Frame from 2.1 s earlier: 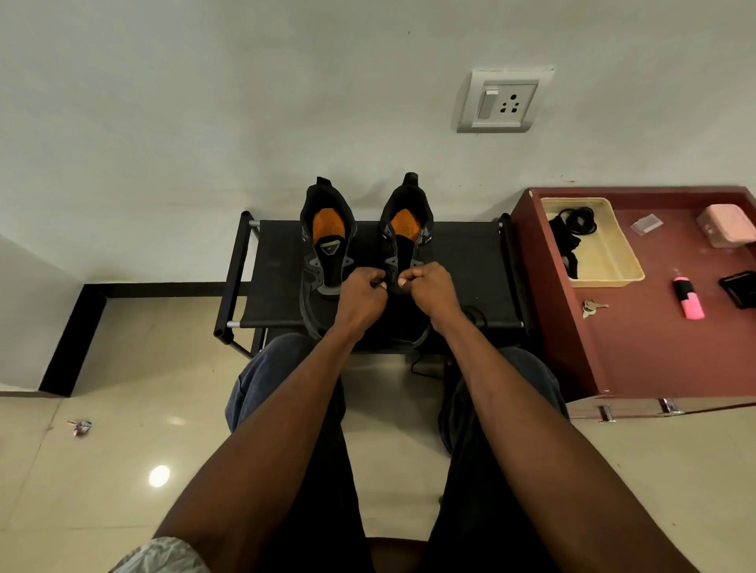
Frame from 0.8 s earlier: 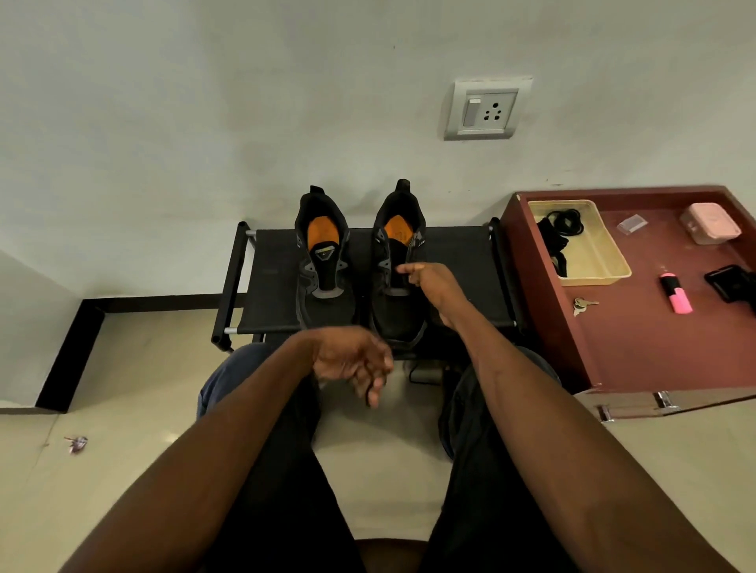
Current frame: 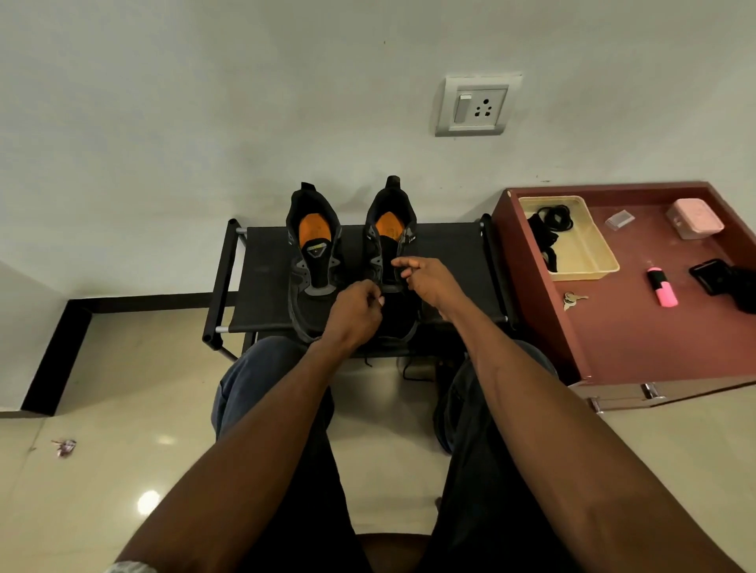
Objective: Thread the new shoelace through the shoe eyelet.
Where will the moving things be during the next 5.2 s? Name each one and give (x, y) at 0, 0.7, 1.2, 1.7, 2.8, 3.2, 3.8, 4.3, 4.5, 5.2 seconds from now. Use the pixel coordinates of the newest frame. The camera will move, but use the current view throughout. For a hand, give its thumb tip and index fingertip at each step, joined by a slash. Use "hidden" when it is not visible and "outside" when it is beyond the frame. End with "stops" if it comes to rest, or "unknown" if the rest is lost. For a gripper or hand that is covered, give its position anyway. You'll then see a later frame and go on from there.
black shoelace: (387, 293) (387, 289) (392, 297) (392, 294) (416, 314) (409, 343) (390, 298) (383, 306) (376, 284) (395, 267)
left hand: (378, 298)/(380, 302) (378, 293)/(367, 277) (382, 316)/(380, 321) (378, 289)/(363, 280) (401, 334)/(370, 270) (381, 315)/(360, 276) (375, 301)/(375, 305) (384, 305)/(382, 305) (353, 283)/(356, 280) (332, 277)/(321, 249)
right hand: (412, 278)/(391, 263) (416, 285)/(405, 276) (405, 288)/(413, 289) (414, 279)/(410, 282) (419, 293)/(415, 300) (401, 344)/(409, 361) (399, 289)/(410, 280) (382, 272)/(383, 282) (393, 258)/(393, 254) (426, 257)/(424, 252)

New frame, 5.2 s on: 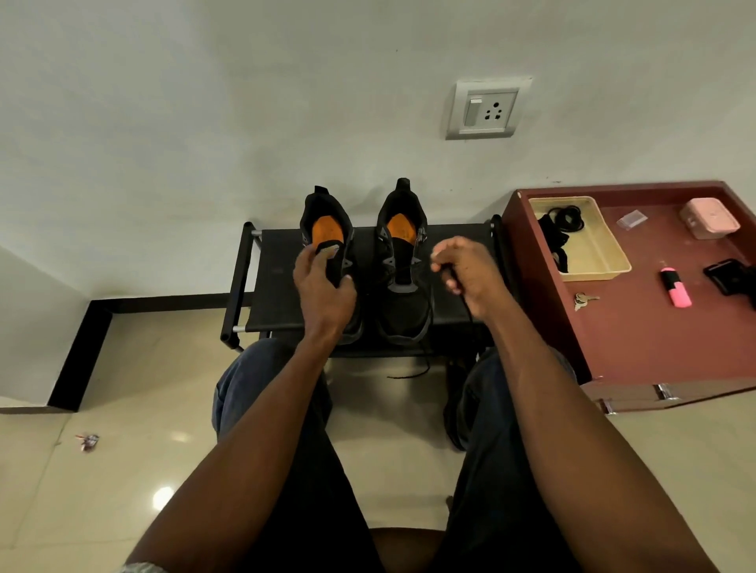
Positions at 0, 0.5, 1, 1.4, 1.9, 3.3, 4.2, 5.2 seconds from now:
black shoelace: (408, 269) (391, 252) (400, 277) (398, 265) (406, 268) (417, 276) (447, 217) (470, 192)
left hand: (347, 280)/(336, 253) (320, 254)/(325, 250) (393, 280)/(392, 245) (374, 264)/(379, 257) (403, 266)/(407, 260) (409, 272)/(416, 277) (405, 305)/(387, 258) (407, 305)/(389, 258)
right hand: (438, 260)/(436, 255) (443, 258)/(441, 252) (403, 269)/(400, 277) (417, 268)/(410, 272) (410, 264)/(410, 268) (419, 278)/(417, 281) (510, 138)/(506, 134) (520, 129)/(510, 127)

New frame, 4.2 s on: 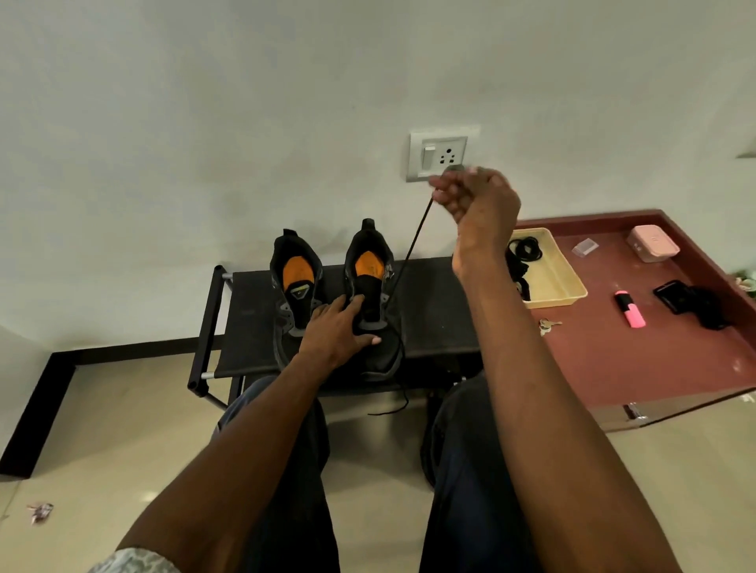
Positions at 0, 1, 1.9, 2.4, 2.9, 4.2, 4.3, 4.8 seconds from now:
black shoelace: (410, 252) (429, 228) (423, 302) (401, 317) (409, 328) (363, 317) (378, 305) (367, 316)
left hand: (378, 337)/(359, 291) (380, 337)/(361, 291) (378, 334)/(361, 283) (381, 341)/(358, 286) (380, 338)/(351, 293) (355, 310)/(356, 308) (347, 309)/(351, 308) (358, 313)/(358, 312)
right hand: (462, 178)/(458, 174) (471, 169)/(461, 168) (441, 293)/(443, 283) (410, 317)/(408, 313) (421, 310)/(416, 312) (372, 316)/(363, 317) (412, 296)/(399, 292) (376, 314)/(365, 315)

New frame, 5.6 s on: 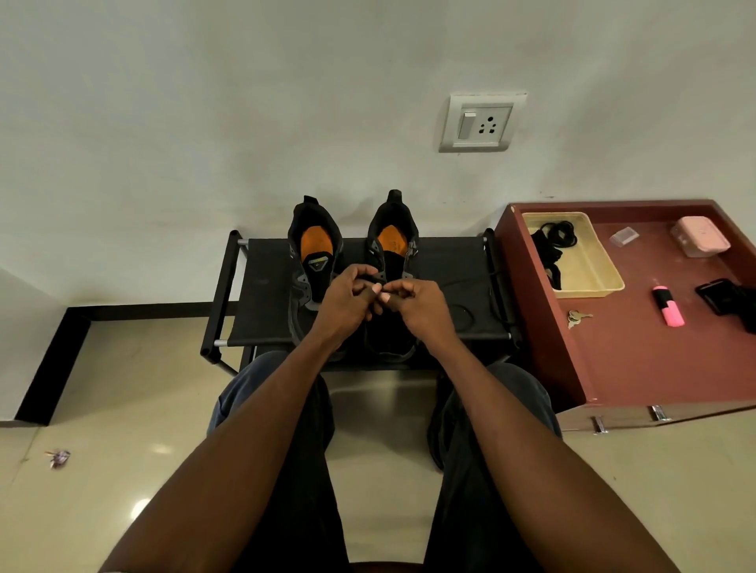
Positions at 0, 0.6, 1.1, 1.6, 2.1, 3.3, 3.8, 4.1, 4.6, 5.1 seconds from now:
black shoelace: (383, 293) (388, 288) (383, 293) (383, 293) (383, 292) (335, 198) (367, 283) (356, 221) (336, 163) (224, 231)
left hand: (375, 284)/(374, 274) (370, 292)/(373, 279) (370, 296)/(366, 279) (371, 297)/(366, 279) (372, 293)/(368, 279) (282, 132)/(257, 113) (357, 277)/(360, 279) (331, 156)/(334, 144) (286, 48)/(279, 26) (233, 139)/(163, 65)
right hand: (383, 293)/(381, 294) (405, 276)/(398, 286) (391, 289)/(385, 290) (387, 290)/(386, 290) (391, 288)/(387, 292) (381, 309)/(393, 275) (382, 311)/(394, 274) (382, 312)/(399, 262) stops

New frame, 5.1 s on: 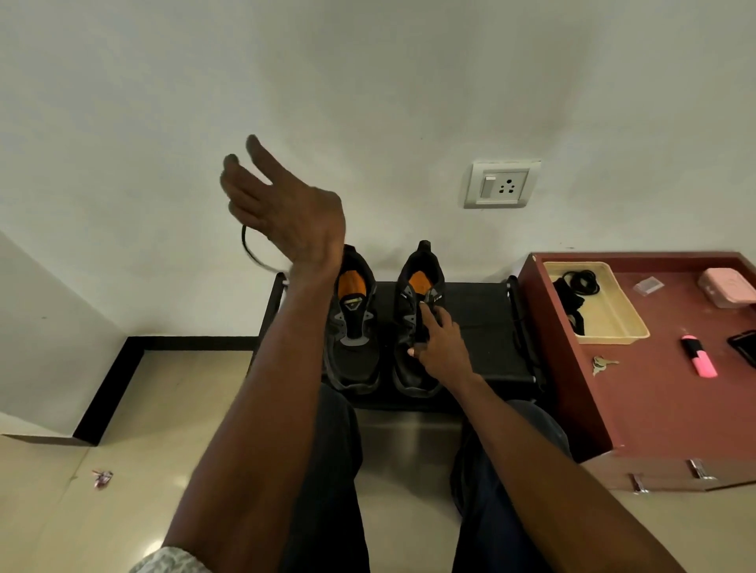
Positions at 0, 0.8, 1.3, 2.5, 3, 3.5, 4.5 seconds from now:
black shoelace: (283, 274) (420, 331) (423, 330) (422, 329) (416, 322) (411, 329) (408, 322)
left hand: (298, 203)/(253, 152) (398, 322)/(396, 331) (392, 322)/(387, 331) (366, 325)/(377, 324) (389, 318)/(393, 319) (404, 322)/(403, 328) (395, 318)/(401, 314)
right hand: (412, 350)/(424, 304) (440, 329)/(442, 338) (457, 327)/(452, 332) (503, 333)/(501, 340) (442, 320)/(435, 319) (415, 329)/(407, 328) (427, 327)/(424, 338)

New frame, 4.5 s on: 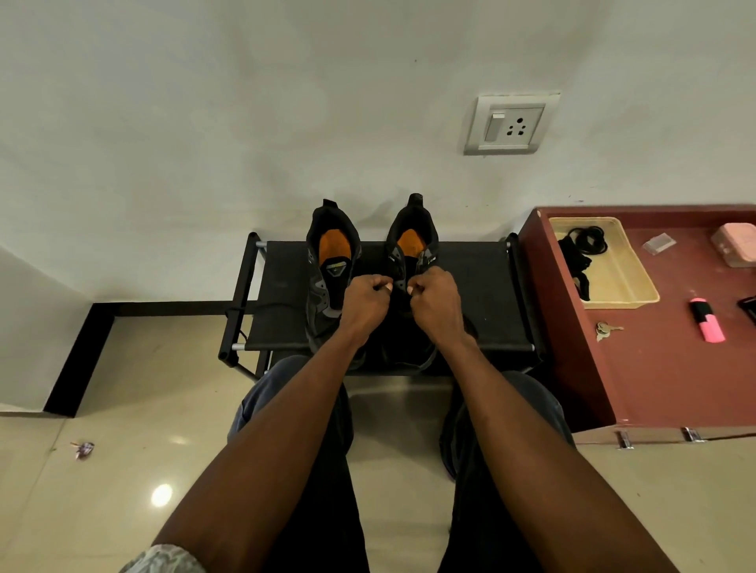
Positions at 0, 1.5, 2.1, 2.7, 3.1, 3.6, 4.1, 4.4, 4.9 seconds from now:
black shoelace: (399, 288) (372, 233) (387, 262) (381, 204) (362, 220) (400, 313) (425, 282) (414, 283) (408, 286)
left hand: (385, 284)/(392, 279) (337, 182)/(310, 165) (374, 249)/(374, 272) (348, 117)/(348, 158) (305, 124)/(297, 119) (399, 328)/(398, 337) (422, 297)/(425, 268) (336, 297)/(340, 307) (361, 275)/(369, 272)
right hand: (421, 294)/(418, 307) (404, 300)/(410, 273) (410, 302)/(418, 272) (395, 311)/(412, 275) (397, 312)/(412, 274) (409, 298)/(410, 304) (430, 273)/(431, 268) (491, 265)/(494, 259) (438, 283)/(439, 280)

